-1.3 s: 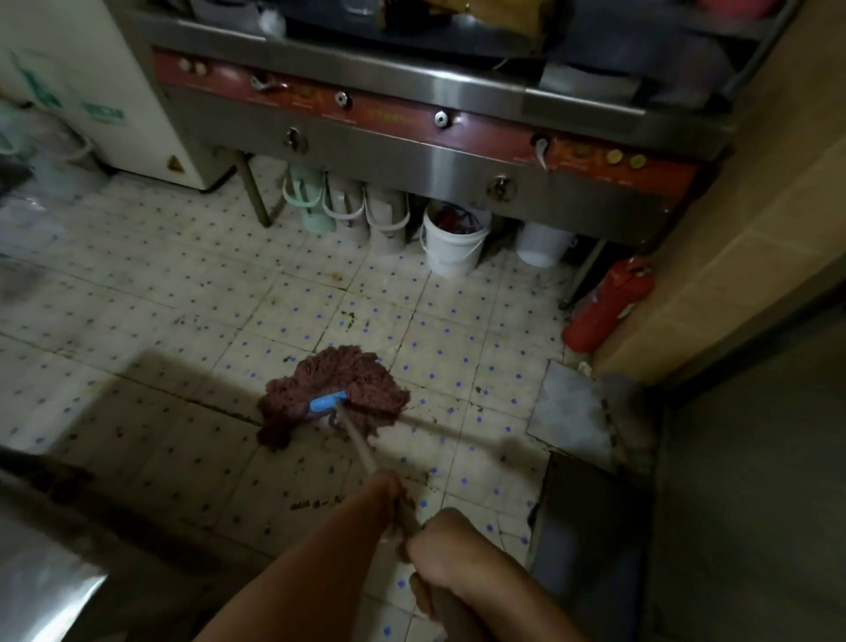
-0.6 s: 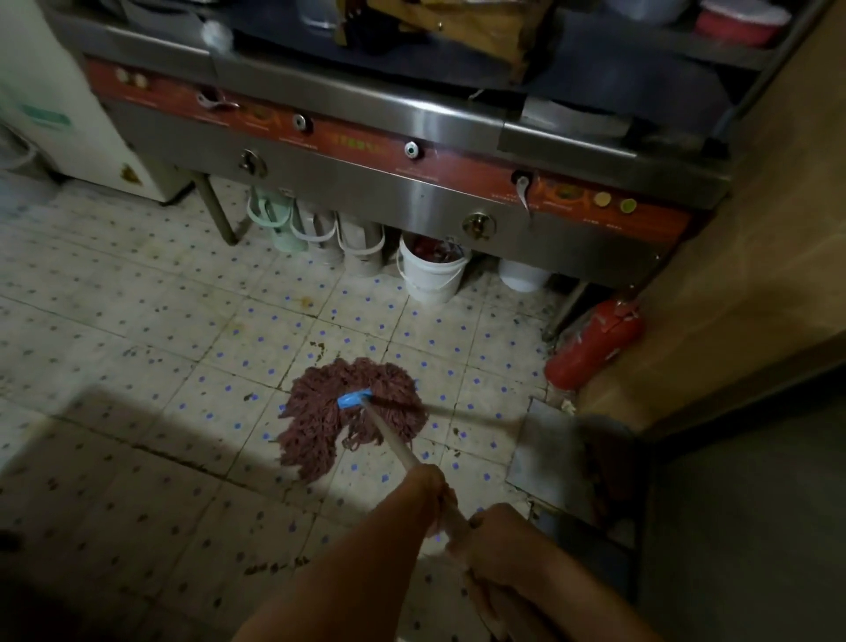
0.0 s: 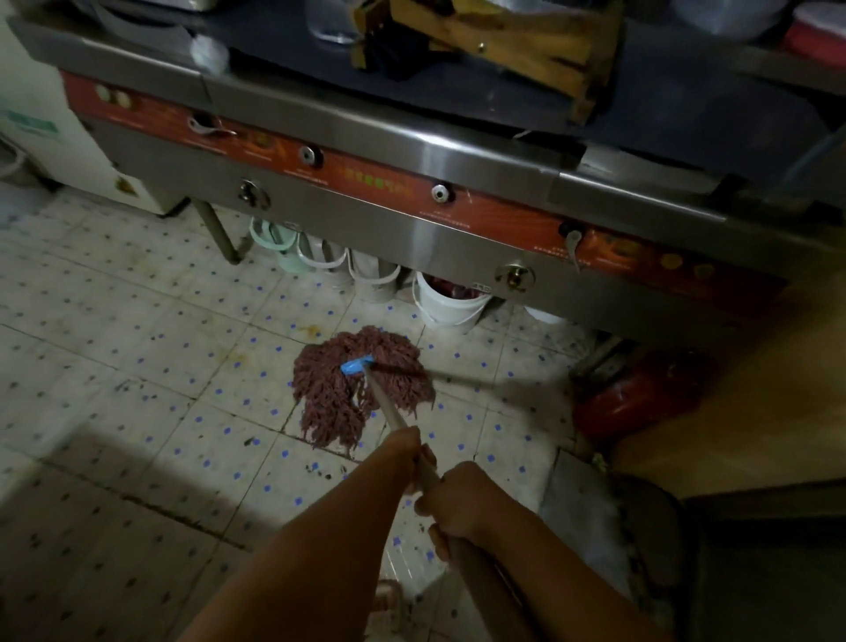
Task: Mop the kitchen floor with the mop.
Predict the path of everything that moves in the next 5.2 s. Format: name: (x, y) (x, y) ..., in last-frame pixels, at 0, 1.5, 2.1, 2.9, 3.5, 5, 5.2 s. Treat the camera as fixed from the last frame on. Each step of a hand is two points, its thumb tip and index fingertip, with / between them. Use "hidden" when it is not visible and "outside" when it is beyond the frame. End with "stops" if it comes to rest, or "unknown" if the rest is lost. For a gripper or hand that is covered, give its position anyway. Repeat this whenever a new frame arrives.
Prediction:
maroon string mop with wooden handle: (369, 377) (216, 207) (327, 272) (385, 328) (173, 287) (470, 470) (387, 451)
left hand: (419, 428)/(429, 442) (263, 243)/(271, 250) (377, 324)/(387, 335) (448, 369)/(458, 376) (229, 328)/(238, 337) (517, 524)/(535, 546) (447, 492)/(462, 510)
right hand: (419, 509)/(426, 499) (263, 254)/(268, 263) (389, 350)/(394, 361) (472, 411)/(476, 417) (225, 356)/(227, 363) outside/(561, 632) (479, 601)/(474, 595)

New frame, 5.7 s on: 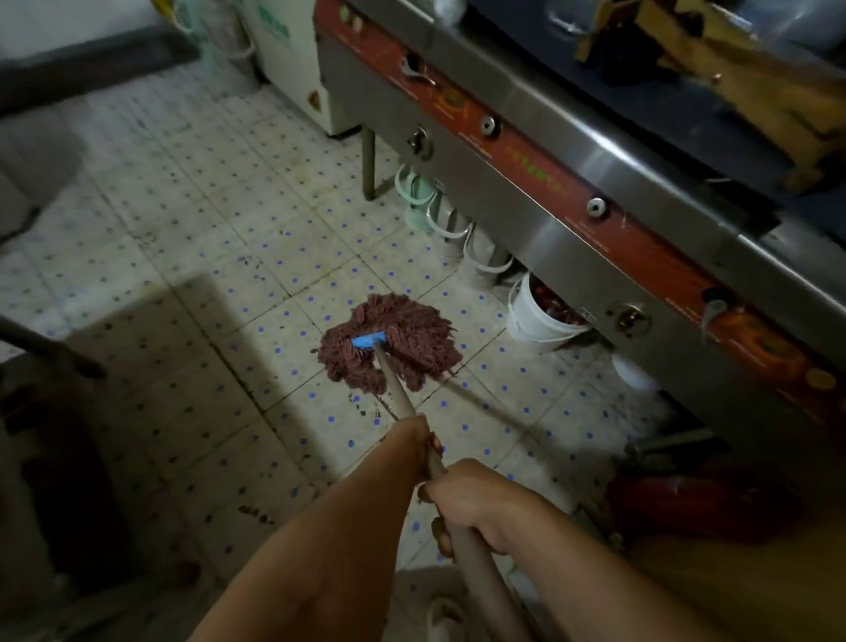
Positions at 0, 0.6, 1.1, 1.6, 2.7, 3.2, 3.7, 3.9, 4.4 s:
maroon string mop with wooden handle: (381, 355) (258, 553) (292, 587) (523, 450) (106, 526) (267, 398) (445, 296) (421, 286) (226, 304)
left hand: (424, 418)/(432, 432) (340, 565)/(379, 571) (372, 606)/(391, 612) (579, 506)/(601, 527) (210, 534)/(221, 552) (336, 438)/(345, 439) (497, 347)/(508, 352) (472, 328)/(482, 336) (294, 340)/(303, 346)
right hand: (425, 493)/(423, 495) outside outside (647, 620)/(649, 625) (219, 641)/(222, 636) (376, 482)/(380, 492) (527, 387)/(527, 390) (498, 370)/(497, 370) (304, 383)/(309, 382)

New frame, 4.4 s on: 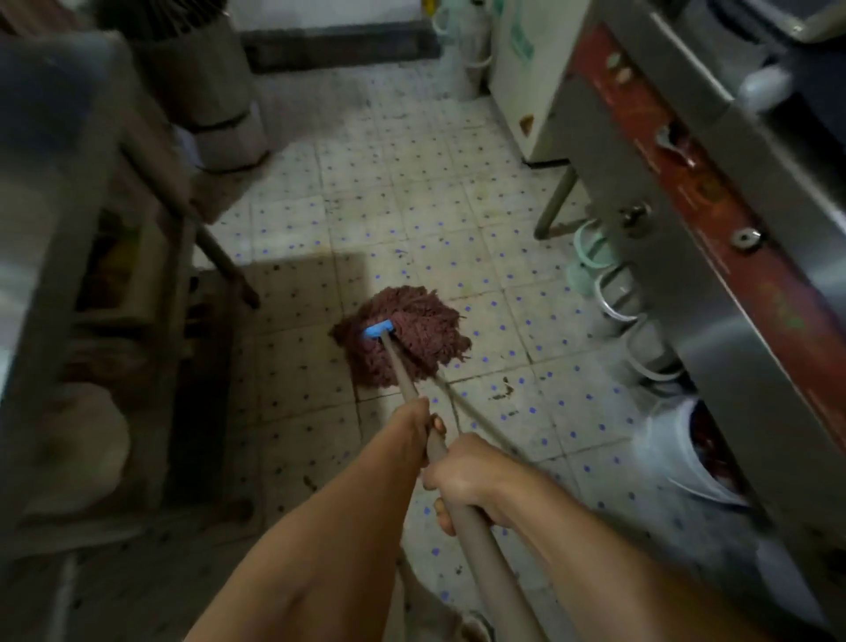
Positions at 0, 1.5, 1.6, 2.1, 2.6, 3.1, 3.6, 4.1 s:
maroon string mop with wooden handle: (389, 344) (559, 268) (549, 265) (359, 255) (292, 250) (306, 197) (305, 134) (468, 137)
left hand: (429, 397)/(437, 414) (588, 334)/(592, 341) (579, 328)/(582, 337) (403, 319)/(408, 325) (340, 306)/(347, 314) (351, 253)/(357, 250) (344, 200)/(350, 194) (495, 210)/(501, 209)
right hand: (431, 478)/(433, 471) (599, 365)/(589, 370) (587, 363)/(579, 366) (399, 357)/(401, 361) (352, 327)/(354, 327) (358, 250)/(360, 257) (353, 182)/(354, 193) (502, 212)/(498, 216)

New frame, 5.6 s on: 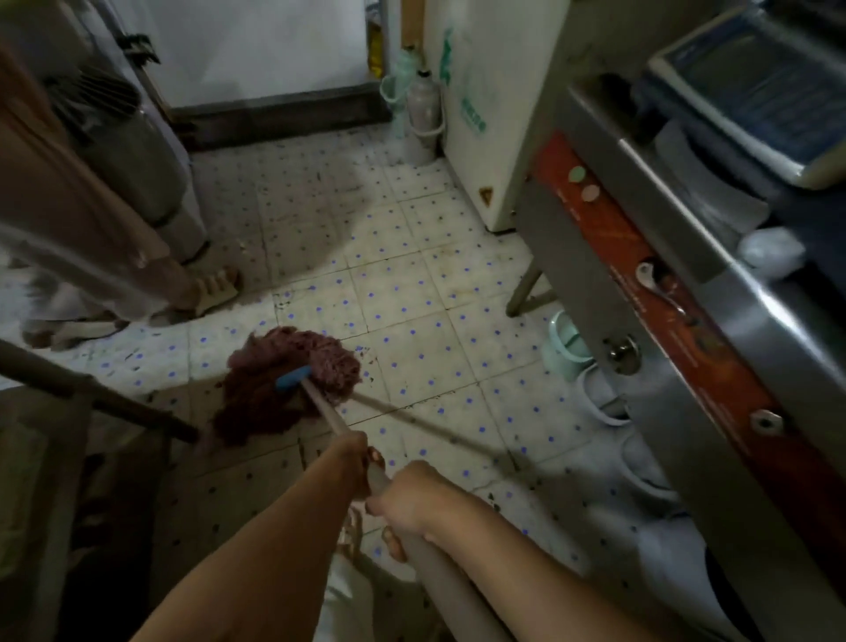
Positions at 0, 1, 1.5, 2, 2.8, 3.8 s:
maroon string mop with wooden handle: (309, 388) (374, 321) (191, 306) (203, 239) (476, 230) (255, 249)
left hand: (365, 441)/(371, 448) (427, 378)/(430, 387) (262, 364)/(268, 373) (250, 297)/(255, 298) (505, 301)/(510, 305) (300, 311)/(305, 315)
right hand: (369, 495)/(375, 503) (416, 441)/(416, 446) (249, 401)/(257, 410) (234, 312)/(245, 318) (504, 316)/(496, 319) (281, 335)/(276, 337)

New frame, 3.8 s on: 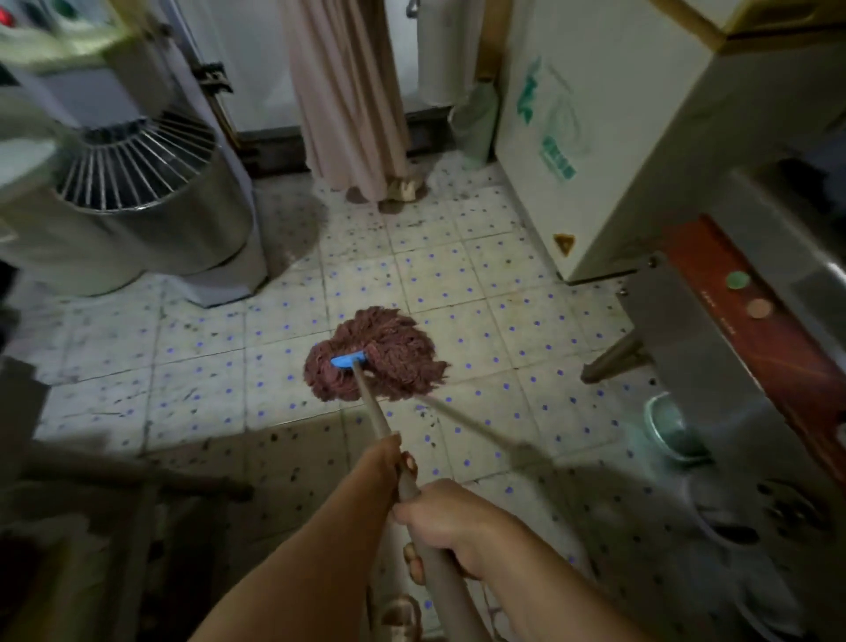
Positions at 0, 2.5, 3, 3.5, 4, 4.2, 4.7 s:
maroon string mop with wooden handle: (360, 375) (559, 152) (546, 124) (582, 189) (608, 247) (591, 217) (519, 142)
left hand: (398, 434)/(408, 451) (569, 204)/(570, 216) (548, 168)/(544, 180) (585, 252)/(576, 265) (616, 319)/(618, 331) (593, 286)/(593, 297) (522, 198)/(523, 207)
right hand: (401, 519)/(397, 524) (580, 192)/(578, 208) (547, 160)/(544, 173) (590, 244)/(589, 255) (633, 326)/(617, 345) (604, 291)/(604, 296) (521, 191)/(523, 193)

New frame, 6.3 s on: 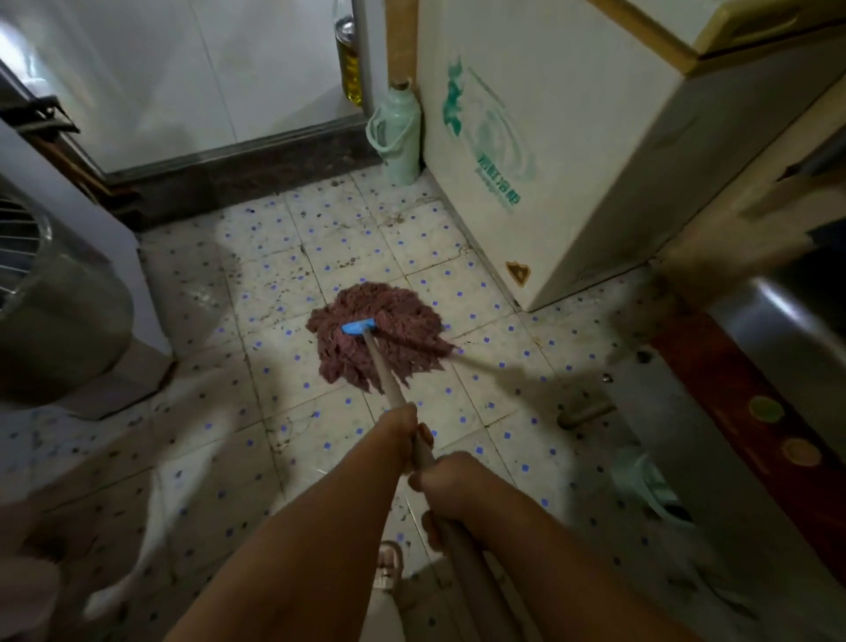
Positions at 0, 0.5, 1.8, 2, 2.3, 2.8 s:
maroon string mop with wooden handle: (370, 340) (337, 296) (588, 505) (626, 484) (615, 475) (656, 564)
left hand: (415, 402)/(418, 415) (371, 354)/(377, 367) (606, 607)/outside (640, 592)/(657, 623) (632, 562)/(621, 578) (611, 608)/(589, 620)
right hand: (416, 480)/(419, 481) (358, 411)/(356, 420) outside outside outside outside

